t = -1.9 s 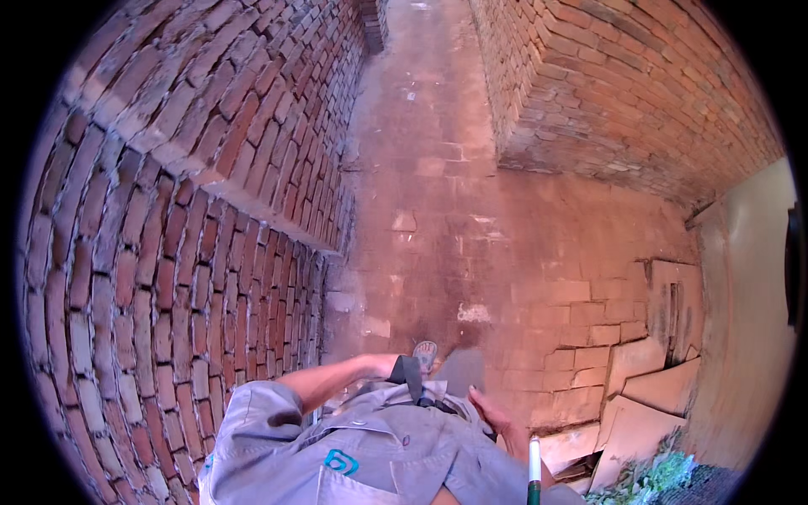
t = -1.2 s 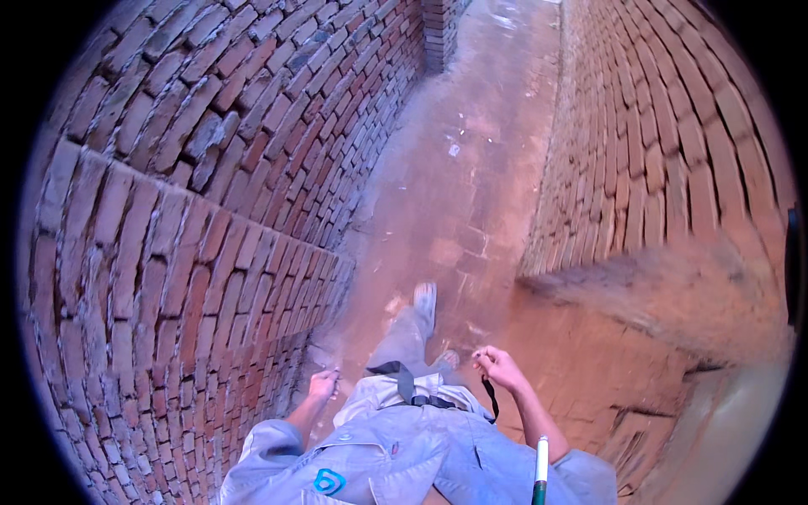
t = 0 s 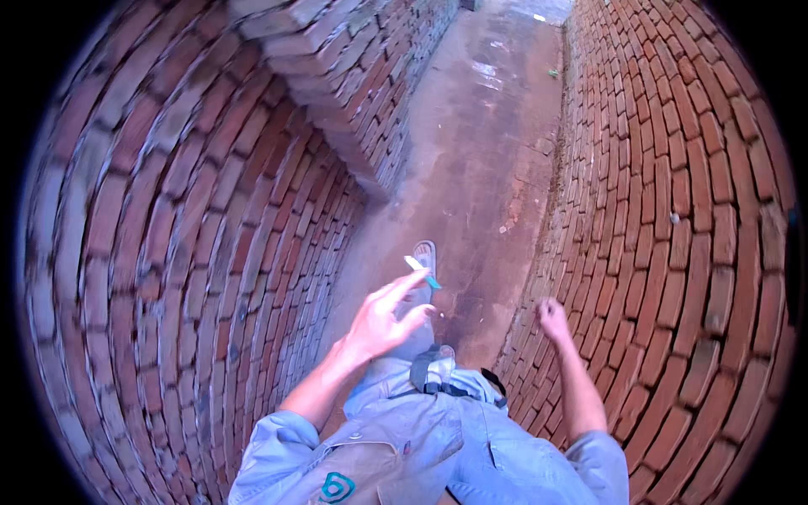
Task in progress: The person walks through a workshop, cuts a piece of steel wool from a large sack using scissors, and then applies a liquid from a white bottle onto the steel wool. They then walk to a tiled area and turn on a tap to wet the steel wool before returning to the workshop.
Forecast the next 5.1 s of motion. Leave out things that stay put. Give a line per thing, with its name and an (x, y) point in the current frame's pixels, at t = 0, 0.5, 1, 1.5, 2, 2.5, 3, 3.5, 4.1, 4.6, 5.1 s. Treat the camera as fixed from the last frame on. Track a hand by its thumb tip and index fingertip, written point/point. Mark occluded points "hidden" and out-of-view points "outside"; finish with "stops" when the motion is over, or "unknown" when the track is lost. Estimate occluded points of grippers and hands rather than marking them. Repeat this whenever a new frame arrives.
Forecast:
white and green cigarette: (423, 273) (471, 83) (458, 33) (450, 9) outside outside outside outside outside outside hidden
left hand: (432, 315)/(430, 274) (472, 95)/(469, 87) (436, 124)/(429, 129) (452, 7)/(447, 11) outside outside outside outside outside outside unknown
right hand: (540, 309)/(536, 314) (536, 309)/(537, 316) (584, 97)/(583, 102) (576, 94)/(576, 100) (572, 12)/(570, 14) (565, 6)/(563, 4) outside outside (632, 12)/(631, 11) (640, 16)/(638, 15) (659, 18)/(659, 20)

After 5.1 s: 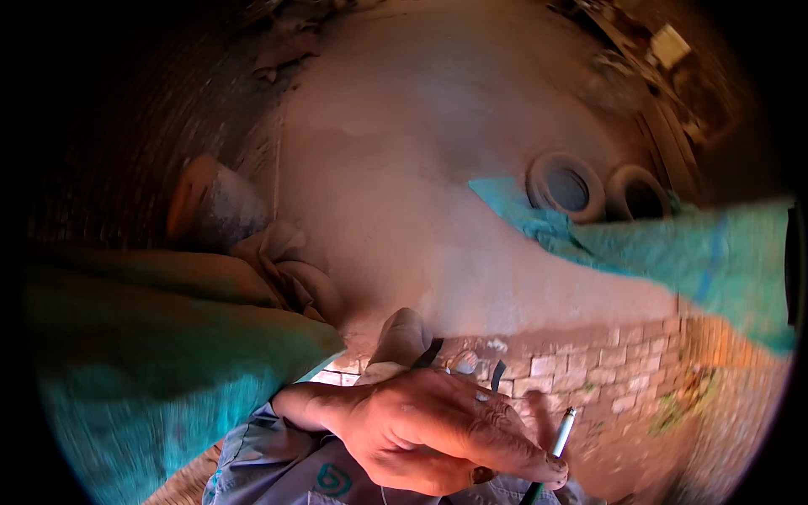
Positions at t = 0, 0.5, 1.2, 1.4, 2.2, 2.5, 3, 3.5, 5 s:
white and green cigarette: (555, 452) outside outside stops
left hand: (472, 481)/(542, 466) (463, 4)/outside (402, 145)/(397, 155) (407, 119)/(402, 129) (422, 29)/(421, 32) (417, 14)/(416, 18) outside outside outside
right hand: (533, 384)/(529, 392) (537, 229)/(536, 239) (530, 76)/(530, 82) (510, 44)/(509, 49) (501, 11)/(501, 13) outside outside outside outside

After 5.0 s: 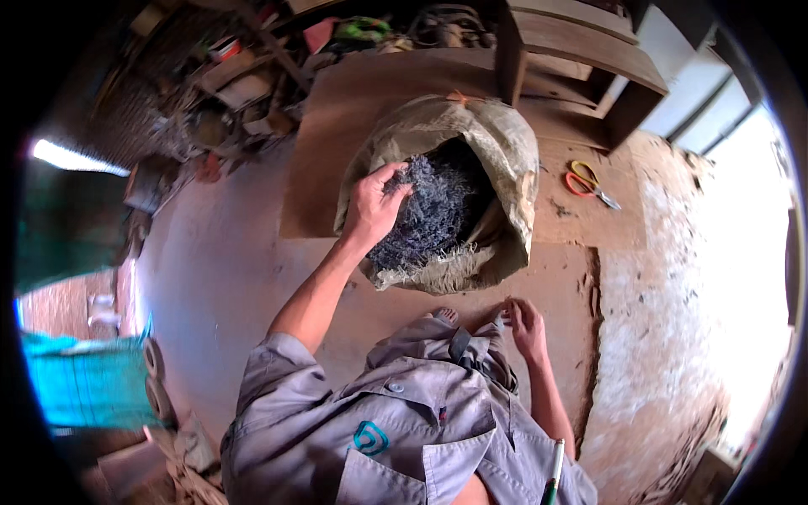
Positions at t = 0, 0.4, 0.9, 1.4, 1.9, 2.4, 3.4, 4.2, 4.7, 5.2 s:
scissors with red and yellow handles: (588, 186) (588, 186) (588, 186) (588, 186) (588, 186) (588, 186) (595, 210) (590, 267) (512, 259) (507, 266)
piece of dark steel wool: (404, 184) (475, 279) (566, 232) (610, 307) (525, 272) (457, 297) (474, 287) (468, 280) (475, 275) (475, 278)
left hand: (415, 190)/(417, 172) (479, 306)/(475, 275) (425, 208)/(437, 201) (480, 212)/(510, 232) (488, 248)/(501, 249) (455, 281)/(455, 282) (475, 268)/(470, 277) (451, 265)/(452, 260) (456, 260)/(459, 251) (471, 262)/(475, 259)
right hand: (514, 305)/(505, 304) (472, 256)/(473, 264) (651, 270)/(644, 265) (733, 387)/(736, 385) (563, 244)/(566, 244) (551, 205)/(544, 195) (566, 207)/(574, 208) (585, 269)/(566, 263) (509, 248)/(502, 273) (501, 250)/(502, 279)

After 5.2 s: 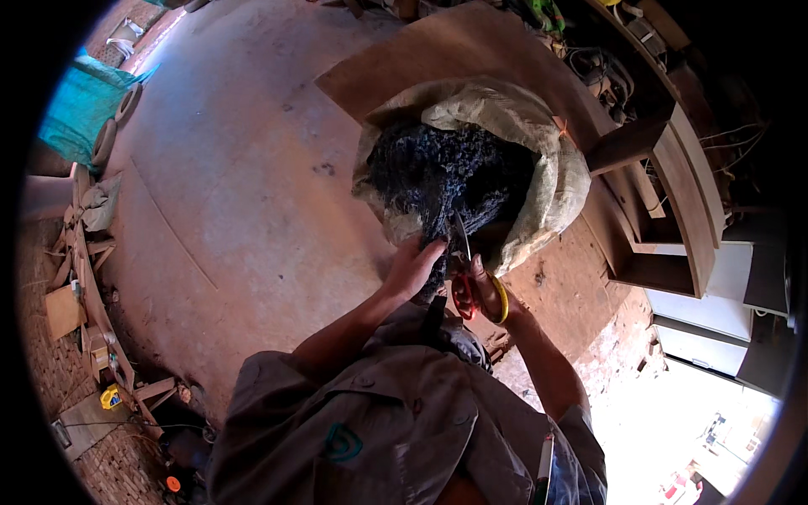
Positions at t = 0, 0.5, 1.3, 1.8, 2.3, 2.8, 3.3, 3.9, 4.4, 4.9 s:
scissors with red and yellow handles: (470, 273) (493, 263) (490, 255) (505, 296) (445, 249) (433, 237) (440, 228) (441, 236) (439, 239) (455, 269)
piece of dark steel wool: (434, 256) (460, 251) (464, 246) (388, 249) (392, 238) (403, 228) (423, 228) (425, 240) (424, 241) (380, 246)
left hand: (443, 240)/(448, 241) (478, 242)/(486, 235) (476, 248)/(483, 247) (391, 246)/(389, 241) (394, 222)/(390, 221) (420, 224)/(410, 180) (431, 223)/(441, 215) (430, 236)/(441, 219) (427, 234)/(442, 222) (383, 240)/(386, 226)
right hand: (476, 256)/(453, 277) (512, 256)/(475, 260) (503, 231)/(475, 265) (501, 298)/(485, 296) (449, 239)/(422, 259) (440, 228)/(422, 249) (448, 208)/(434, 248) (445, 210)/(439, 250) (445, 215)/(439, 257) (451, 262)/(442, 277)

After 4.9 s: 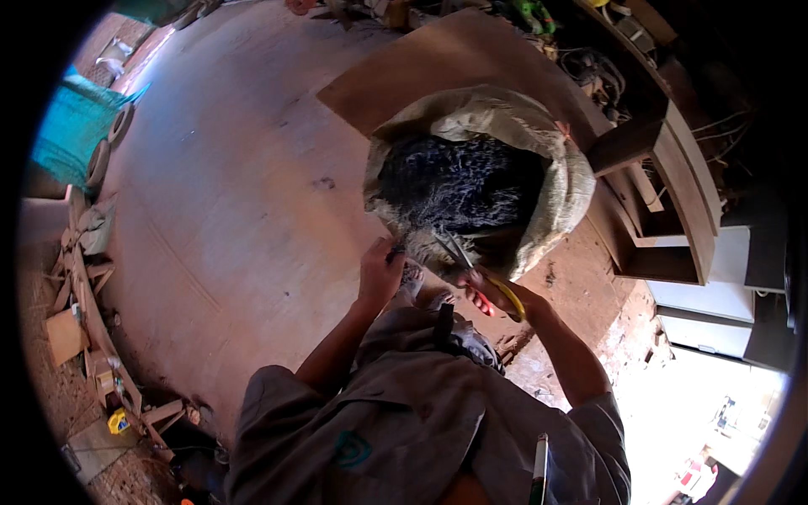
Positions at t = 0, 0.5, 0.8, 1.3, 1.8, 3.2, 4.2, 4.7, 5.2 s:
scissors with red and yellow handles: (476, 278) (439, 256) (445, 274) (461, 280) (472, 278) (510, 332) (549, 345) (536, 341) (528, 327)
piece of dark steel wool: (398, 259) (389, 273) (411, 251) (438, 266) (445, 271) (432, 337) (501, 313) (460, 329) (472, 386)
left hand: (401, 253)/(402, 239) (400, 270)/(397, 256) (426, 261)/(425, 224) (439, 268)/(448, 259) (449, 280)/(448, 268) (443, 330)/(444, 322) (503, 318)/(528, 283) (476, 322)/(474, 313) (499, 374)/(492, 363)
right hand: (471, 271)/(460, 286) (442, 242)/(418, 266) (454, 264)/(430, 280) (468, 263)/(452, 288) (473, 265)/(456, 291) (522, 323)/(493, 335) (576, 355)/(521, 354) (528, 343)/(512, 341) (552, 325)/(497, 338)

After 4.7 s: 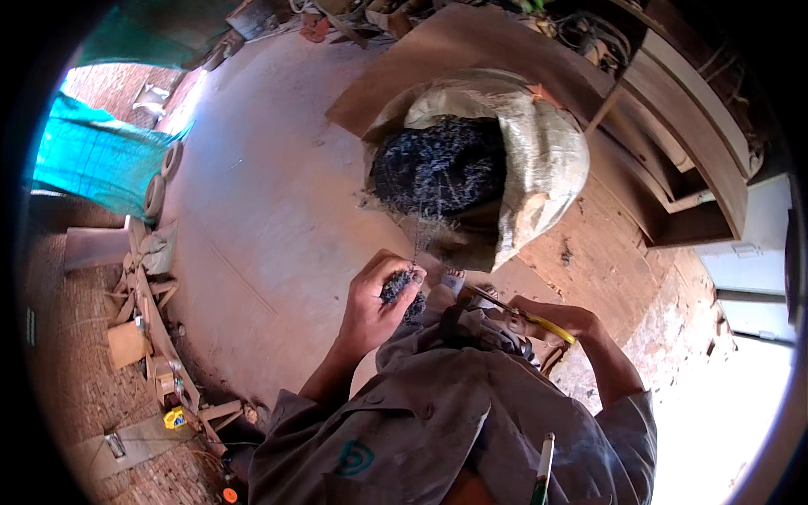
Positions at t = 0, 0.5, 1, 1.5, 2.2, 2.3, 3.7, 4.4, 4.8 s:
scissors with red and yellow handles: (521, 314) (460, 283) (477, 298) (606, 253) (540, 251) (519, 262) hidden hidden hidden
piece of dark steel wool: (401, 290) (398, 342) (438, 294) (405, 303) (349, 396) (353, 389) hidden (252, 101) (255, 56)
left hand: (419, 283)/(415, 275) (433, 334)/(420, 320) (455, 294)/(460, 271) (417, 295)/(417, 289) (331, 382)/(339, 383) (341, 372)/(346, 373) (271, 182)/(275, 188) (260, 91)/(263, 91) (265, 65)/(268, 67)
right hand: (509, 316)/(500, 316) (484, 278)/(442, 300) (505, 306)/(457, 310) (624, 248)/(579, 259) (550, 215)/(546, 200) (487, 210)/(480, 197) (275, 80)/(279, 81) outside outside

